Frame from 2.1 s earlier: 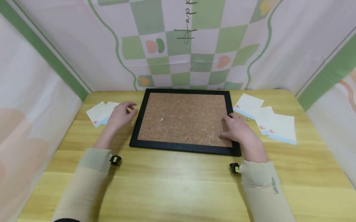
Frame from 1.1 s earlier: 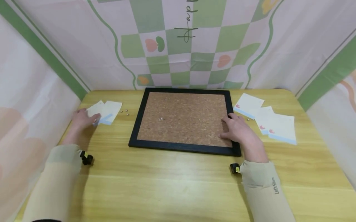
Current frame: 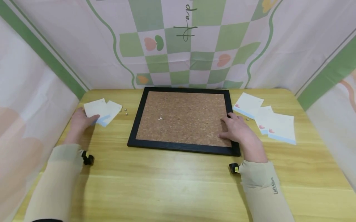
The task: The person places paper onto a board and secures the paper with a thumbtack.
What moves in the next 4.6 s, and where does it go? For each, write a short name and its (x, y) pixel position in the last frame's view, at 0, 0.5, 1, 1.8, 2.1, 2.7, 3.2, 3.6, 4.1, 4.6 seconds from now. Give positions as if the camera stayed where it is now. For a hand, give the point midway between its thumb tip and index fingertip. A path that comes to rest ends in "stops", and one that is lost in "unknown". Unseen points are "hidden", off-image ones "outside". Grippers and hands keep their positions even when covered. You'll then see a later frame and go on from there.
white note paper with blue stripe: (96, 110) (94, 106) (100, 99) (127, 94) (136, 94) (150, 99) (154, 100) (155, 101) stops
left hand: (98, 112) (93, 108) (101, 100) (129, 95) (137, 96) (151, 99) (155, 101) (156, 98) (158, 103) (160, 103)

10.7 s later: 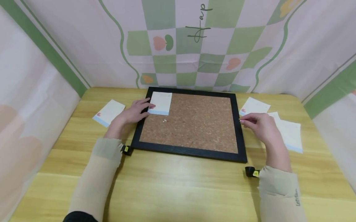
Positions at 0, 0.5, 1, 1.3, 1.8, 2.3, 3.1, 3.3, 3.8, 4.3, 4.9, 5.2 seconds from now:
small metal thumbtack: (240, 119) (222, 124) (194, 116) (184, 114) (172, 110) (164, 108) (163, 102) (163, 101) (162, 99) stops
right hand: (248, 121) (230, 124) (202, 115) (193, 114) (180, 110) (172, 106) (171, 99) (171, 99) (169, 96) stops

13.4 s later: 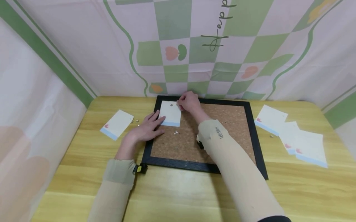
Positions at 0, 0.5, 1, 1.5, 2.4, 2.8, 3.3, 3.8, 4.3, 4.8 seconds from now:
right hand: (186, 103) (191, 110) (212, 124) (236, 133) unknown

